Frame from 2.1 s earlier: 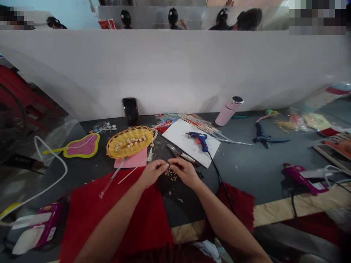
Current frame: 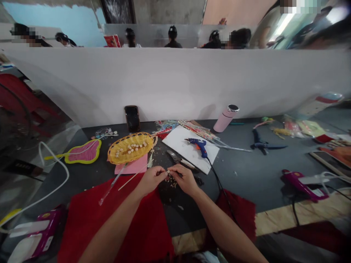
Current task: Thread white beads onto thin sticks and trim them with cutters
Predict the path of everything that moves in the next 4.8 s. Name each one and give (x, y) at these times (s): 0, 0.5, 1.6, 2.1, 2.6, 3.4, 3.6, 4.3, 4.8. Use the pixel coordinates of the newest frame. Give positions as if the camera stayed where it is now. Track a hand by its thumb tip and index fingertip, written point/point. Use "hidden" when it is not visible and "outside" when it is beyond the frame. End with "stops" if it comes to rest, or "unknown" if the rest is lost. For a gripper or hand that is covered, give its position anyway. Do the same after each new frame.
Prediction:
thin wooden stick with white bead: (166, 172) (167, 172) (166, 173) (161, 170) (160, 170) (156, 159) (154, 155) (154, 159) (154, 160)
red-handled cutters: (177, 160) (177, 160) (177, 160) (177, 160) (180, 165) (180, 163) (175, 165) (171, 170) (171, 170)
left hand: (168, 172)/(169, 177) (168, 172)/(169, 177) (168, 173)/(168, 177) (163, 169)/(163, 175) (161, 170)/(162, 175) (158, 161)/(159, 162) (155, 156)/(157, 157) (159, 158)/(161, 161) (159, 159)/(161, 161)
right hand: (171, 171)/(167, 171) (171, 171)/(168, 171) (171, 172)/(167, 171) (173, 172)/(167, 171) (184, 174)/(183, 167) (178, 177)/(173, 166) (178, 175)/(171, 166) (177, 179)/(170, 173) (176, 179)/(172, 162)

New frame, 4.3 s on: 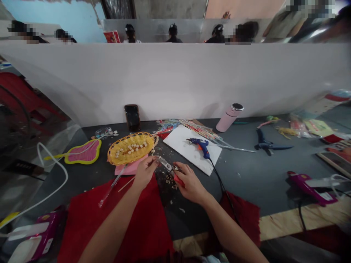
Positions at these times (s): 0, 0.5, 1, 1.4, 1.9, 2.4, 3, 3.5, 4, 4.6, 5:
thin wooden stick with white bead: (154, 161) (154, 161) (154, 162) (155, 163) (155, 161) (156, 163) (156, 166) (159, 167) (161, 165) (157, 193) (157, 175)
red-handled cutters: (172, 172) (172, 172) (172, 173) (173, 175) (173, 173) (174, 176) (175, 177) (175, 174) (182, 161) (183, 165) (182, 165)
left hand: (159, 160)/(162, 163) (159, 161)/(162, 162) (158, 162)/(161, 165) (159, 164)/(160, 171) (159, 163)/(160, 163) (160, 166)/(159, 170) (160, 168)/(158, 173) (162, 168)/(162, 171) (164, 165)/(162, 167) (158, 196)/(159, 198) (164, 179)/(161, 179)
right hand: (179, 181)/(171, 174) (177, 181)/(173, 164) (179, 182)/(171, 165) (180, 184)/(171, 167) (180, 182)/(172, 165) (179, 183)/(171, 167) (181, 185)/(170, 167) (182, 183)/(173, 166) (184, 170)/(186, 157) (184, 170)/(186, 160) (167, 183)/(162, 179)

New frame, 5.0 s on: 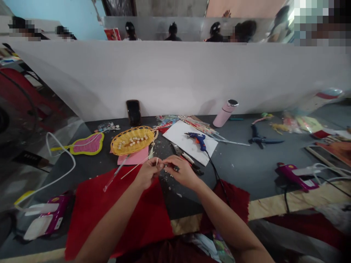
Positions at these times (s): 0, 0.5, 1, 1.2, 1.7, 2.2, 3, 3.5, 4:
thin wooden stick with white bead: (157, 162) (163, 163) (165, 165) (165, 165) (164, 165) stops
left hand: (164, 166)/(161, 167) (165, 164)/(167, 162) (166, 166)/(167, 165) (166, 166)/(167, 167) (166, 166)/(166, 170) (166, 167)/(167, 170) (165, 169)/(167, 165) (164, 168)/(166, 167) (164, 167)/(164, 170)
right hand: (167, 167)/(162, 164) (172, 160)/(171, 160) (169, 163)/(168, 163) (168, 164)/(166, 164) (168, 166)/(165, 164) (168, 165)/(165, 165) (169, 164)/(168, 166) stops

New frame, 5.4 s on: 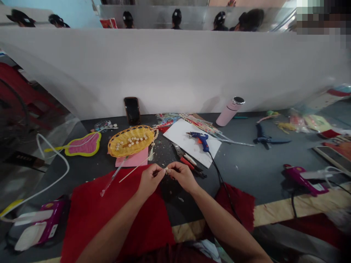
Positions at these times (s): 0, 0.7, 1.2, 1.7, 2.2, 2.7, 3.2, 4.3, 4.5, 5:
thin wooden stick with white bead: (165, 169) (165, 171) (165, 171) (165, 171) (165, 172) (161, 167) (160, 167) (159, 156) (159, 147) (157, 151)
red-handled cutters: (181, 157) (181, 157) (181, 157) (181, 157) (181, 157) (181, 157) (180, 160) (190, 158) (185, 160) (177, 161)
left hand: (164, 170)/(162, 175) (165, 171)/(162, 175) (165, 171)/(163, 176) (167, 172)/(165, 175) (166, 172)/(164, 175) (163, 168)/(162, 171) (162, 168)/(161, 170) (161, 157)/(161, 159) (161, 148)/(161, 150) (162, 152)/(162, 152)
right hand: (167, 170)/(167, 170) (167, 170)/(167, 170) (168, 170)/(167, 171) (168, 171)/(167, 172) (167, 171)/(167, 172) (175, 166)/(171, 167) (181, 164)/(182, 159) (182, 167)/(178, 156) (182, 167)/(177, 160) (178, 170)/(173, 164)

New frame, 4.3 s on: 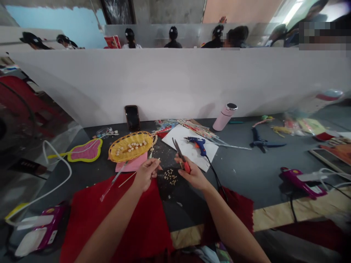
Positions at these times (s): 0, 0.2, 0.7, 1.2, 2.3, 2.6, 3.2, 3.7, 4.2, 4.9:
thin wooden stick with white bead: (157, 160) (157, 152) (155, 156) (156, 157) stops
red-handled cutters: (183, 160) (179, 163) (172, 163) (172, 164) (171, 166) (173, 166) stops
left hand: (159, 161)/(159, 163) (158, 153)/(159, 154) (160, 156)/(160, 157) (161, 158)/(162, 159) (160, 160)/(161, 162) (161, 162)/(159, 165) (162, 160)/(162, 161) (161, 160)/(162, 160) (161, 161)/(162, 166) (160, 161)/(161, 159)
right hand: (179, 171)/(175, 160) (179, 171)/(174, 164) (176, 174)/(171, 168) (176, 176)/(170, 171) (178, 179)/(170, 162) stops

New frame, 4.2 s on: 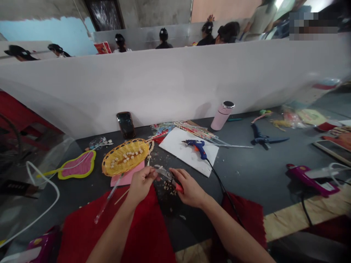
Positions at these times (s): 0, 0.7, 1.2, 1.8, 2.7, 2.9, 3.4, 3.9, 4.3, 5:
left hand: (157, 172)/(159, 177) (157, 171)/(158, 169) (156, 174)/(157, 177) (157, 172)/(159, 172) (157, 173)/(156, 178) (158, 175)/(156, 179) (158, 175)/(156, 179) (158, 171)/(158, 171) (157, 173)/(158, 177) (158, 176)/(155, 181)

